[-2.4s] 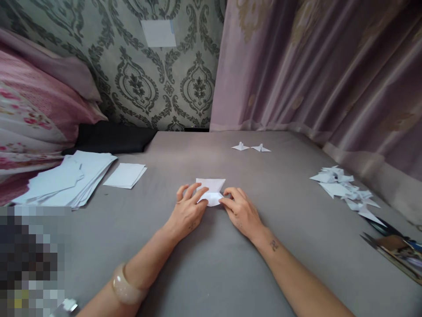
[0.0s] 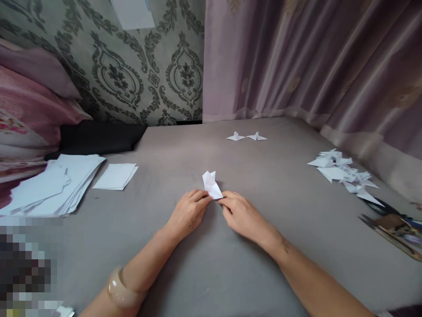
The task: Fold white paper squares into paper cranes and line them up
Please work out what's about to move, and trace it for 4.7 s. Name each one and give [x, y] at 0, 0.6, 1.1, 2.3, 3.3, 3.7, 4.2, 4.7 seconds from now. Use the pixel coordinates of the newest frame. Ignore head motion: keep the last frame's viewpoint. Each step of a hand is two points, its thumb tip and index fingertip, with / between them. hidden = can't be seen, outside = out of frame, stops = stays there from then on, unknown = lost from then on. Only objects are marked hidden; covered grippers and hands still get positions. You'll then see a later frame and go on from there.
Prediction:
partly folded white paper crane: [212, 186] [212, 187] [212, 187] [208, 197] [207, 196] [207, 186] [210, 184] [212, 185]
left hand: [207, 203]/[215, 199] [212, 208]/[218, 200] [216, 209]/[223, 199] [199, 203]/[205, 206] [203, 208]/[205, 205] [199, 194]/[203, 189] [203, 196]/[206, 192] [209, 205]/[216, 199]
right hand: [227, 205]/[217, 209] [238, 202]/[228, 207] [238, 202]/[229, 206] [225, 200]/[218, 203] [222, 204]/[216, 207] [222, 201]/[214, 201] [222, 205]/[212, 202] [235, 204]/[222, 207]

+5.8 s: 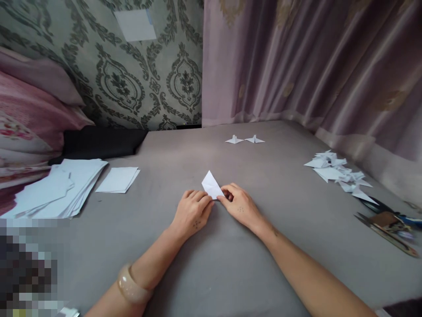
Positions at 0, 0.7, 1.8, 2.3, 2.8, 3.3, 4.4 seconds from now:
left hand: [212, 203]/[212, 201] [208, 203]/[209, 203] [212, 196]/[211, 196] [198, 196]/[196, 192] [208, 199]/[213, 196] [207, 204]/[217, 201] [209, 203]/[226, 198]
right hand: [220, 196]/[219, 193] [223, 200]/[222, 203] [224, 199]/[214, 199] [224, 205]/[213, 200] [228, 208]/[213, 203] [238, 204]/[225, 208] [239, 187]/[231, 188]

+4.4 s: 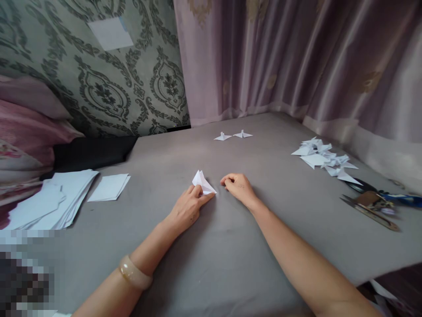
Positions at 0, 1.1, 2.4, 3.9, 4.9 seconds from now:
partly folded white paper crane: [202, 183] [198, 185] [194, 188] [201, 190] [195, 189]
left hand: [199, 200]/[215, 194] [190, 192]/[192, 185] [191, 192]/[192, 187] [183, 184]/[187, 184] [190, 190]/[194, 188]
right hand: [227, 182]/[220, 184] [218, 179]/[211, 178] [206, 188]/[204, 180] [212, 184]/[209, 182] [210, 191]/[201, 191]

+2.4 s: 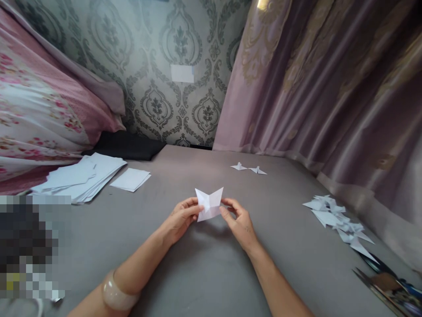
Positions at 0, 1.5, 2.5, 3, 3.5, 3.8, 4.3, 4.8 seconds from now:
left hand: [206, 207]/[206, 203] [200, 197]/[201, 199] [205, 205]/[207, 205] [205, 205]/[206, 205] [206, 206]/[207, 203] [208, 207]/[207, 203] [201, 199]/[205, 200] [204, 204]/[198, 188]
right hand: [220, 208]/[219, 200] [225, 206]/[223, 203] [222, 213]/[215, 209] stops

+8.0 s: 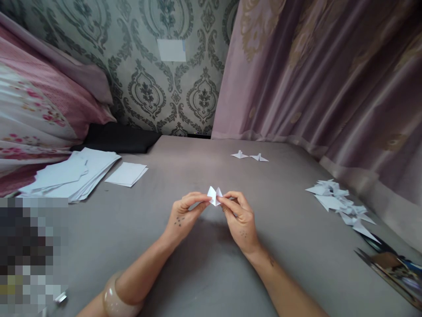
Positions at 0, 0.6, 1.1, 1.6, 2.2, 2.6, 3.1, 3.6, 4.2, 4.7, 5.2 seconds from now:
partly folded white paper crane: [215, 196] [214, 209] [213, 213] [214, 209] [213, 205] [212, 205] [208, 205] [213, 207] [219, 215] [214, 205] [210, 199]
left hand: [209, 203]/[212, 201] [211, 205]/[210, 204] [209, 207]/[213, 209] [211, 207]/[209, 208] [211, 203]/[208, 206] [213, 204]/[207, 202] [209, 201]/[206, 203] [216, 208]/[216, 210] [218, 212]/[220, 217] [212, 207]/[210, 209] [204, 198]/[207, 201]
right hand: [224, 204]/[216, 198] [218, 204]/[215, 205] [218, 207]/[215, 206] [219, 204]/[216, 203] [219, 202]/[216, 201] [216, 203]/[214, 202] [208, 211]/[208, 214] [217, 204]/[216, 205] [222, 199]/[219, 207] [214, 207]/[211, 207] [215, 199]/[211, 201]

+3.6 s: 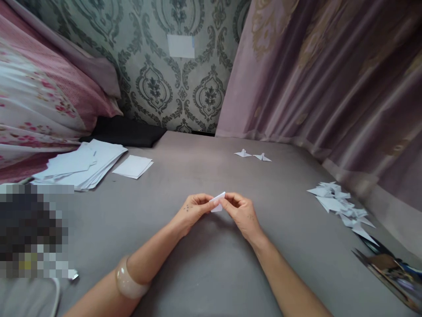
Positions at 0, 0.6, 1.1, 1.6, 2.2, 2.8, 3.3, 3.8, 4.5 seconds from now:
partly folded white paper crane: [217, 202] [222, 209] [217, 200] [213, 194] stops
left hand: [220, 202]/[219, 204] [222, 206]/[223, 211] [215, 202]/[213, 203] [208, 193]/[210, 197] [209, 195]/[212, 193] [208, 189]/[209, 192] [210, 188]/[208, 191] [209, 193]/[213, 195] [215, 198]/[212, 196]
right hand: [221, 199]/[219, 200] [226, 194]/[222, 201] [218, 202]/[214, 202] [218, 195]/[214, 196] [219, 197]/[215, 194] [219, 190]/[217, 193] [218, 190]/[218, 193] [221, 195]/[214, 192] [224, 197]/[214, 195]

